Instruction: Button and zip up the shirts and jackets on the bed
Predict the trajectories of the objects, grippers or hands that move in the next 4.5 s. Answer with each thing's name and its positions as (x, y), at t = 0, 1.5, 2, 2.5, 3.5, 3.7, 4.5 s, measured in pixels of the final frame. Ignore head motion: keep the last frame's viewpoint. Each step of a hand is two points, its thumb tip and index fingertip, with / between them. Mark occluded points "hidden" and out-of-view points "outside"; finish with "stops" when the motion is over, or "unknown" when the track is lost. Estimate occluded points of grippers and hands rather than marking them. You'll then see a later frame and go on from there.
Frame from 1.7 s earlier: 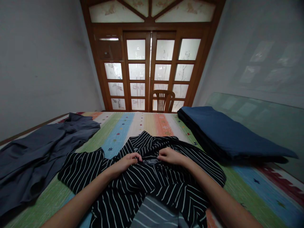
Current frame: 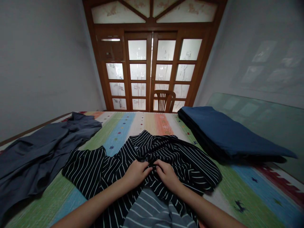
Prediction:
left hand: (152, 168)/(148, 173) (153, 172)/(142, 177) (158, 186)/(147, 190) (142, 155)/(141, 158) (130, 144)/(127, 148) (131, 151)/(133, 147) (140, 160)/(145, 153)
right hand: (157, 167)/(152, 169) (153, 171)/(151, 172) (153, 168)/(151, 169) (166, 148)/(166, 150) (176, 163)/(175, 168) (181, 151)/(177, 156) (162, 174)/(163, 178)

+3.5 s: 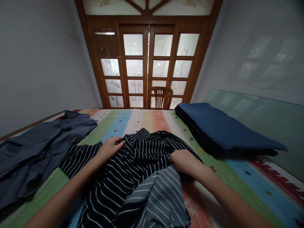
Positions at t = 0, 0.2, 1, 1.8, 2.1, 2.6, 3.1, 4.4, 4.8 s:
left hand: (126, 142)/(123, 146) (127, 149)/(129, 145) (137, 158)/(141, 150) (148, 170)/(149, 151) (149, 168)/(149, 151) (150, 166)/(150, 153) (147, 166)/(144, 156) (148, 167)/(134, 175) (136, 146)/(131, 152)
right hand: (173, 160)/(172, 165) (177, 148)/(174, 153) (158, 171)/(160, 175) (152, 168)/(153, 172) (149, 172)/(151, 172) (153, 166)/(153, 172) (153, 166)/(153, 172) (154, 160)/(155, 163) (163, 147)/(162, 145)

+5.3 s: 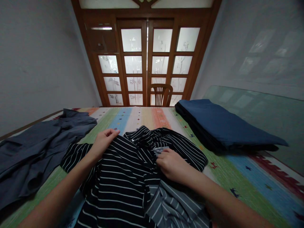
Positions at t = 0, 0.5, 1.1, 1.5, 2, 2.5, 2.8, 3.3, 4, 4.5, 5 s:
black shirt with white stripes: (139, 174) (139, 174) (140, 175) (142, 178) (142, 177) (142, 178) stops
left hand: (121, 131)/(117, 138) (128, 145)/(123, 152) (129, 150)/(128, 150) (148, 166)/(146, 167) (143, 163)/(148, 161) (143, 165)/(142, 172) (150, 167)/(147, 174) (149, 167)/(137, 177) (148, 165)/(139, 176) (151, 171)/(147, 182) (154, 179)/(149, 188)
right hand: (160, 165)/(160, 168) (149, 171)/(142, 163) (155, 165)/(149, 164) (151, 164)/(149, 166) (152, 161)/(152, 162) (150, 164)/(149, 166) (150, 166)/(148, 169) (150, 170)/(147, 172) (151, 171)/(151, 174) (152, 184)/(155, 183) (156, 180)/(159, 184)

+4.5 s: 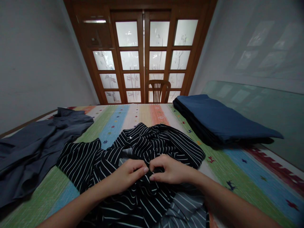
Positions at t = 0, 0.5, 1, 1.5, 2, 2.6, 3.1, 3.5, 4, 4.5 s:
left hand: (148, 168)/(144, 178) (151, 176)/(147, 184) (135, 150)/(131, 155) (129, 146)/(127, 149) (145, 176)/(144, 167) (141, 170)/(142, 172) (144, 173)/(149, 173) (143, 172)/(148, 173) (150, 168)/(143, 178) (151, 169)/(148, 180)
right hand: (150, 180)/(152, 179) (154, 177)/(156, 181) (164, 141)/(163, 137) (146, 188)/(149, 172) (148, 186)/(149, 173) (155, 160)/(156, 165) (149, 170)/(151, 174) (153, 162)/(153, 167) (150, 164)/(151, 169) (150, 166)/(151, 171)

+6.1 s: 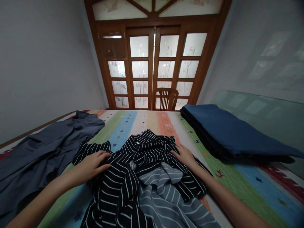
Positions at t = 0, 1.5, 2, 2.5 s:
black shirt with white stripes: (145, 179) hidden hidden (79, 127)
right hand: (172, 151)/(172, 145) (158, 162)/(154, 168) unknown

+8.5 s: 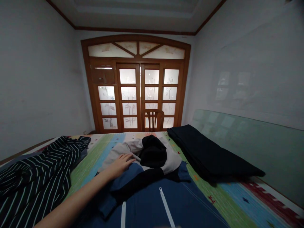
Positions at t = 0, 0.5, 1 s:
left hand: (128, 166)/(136, 160) (129, 161)/(132, 160) (74, 155)/(73, 154)

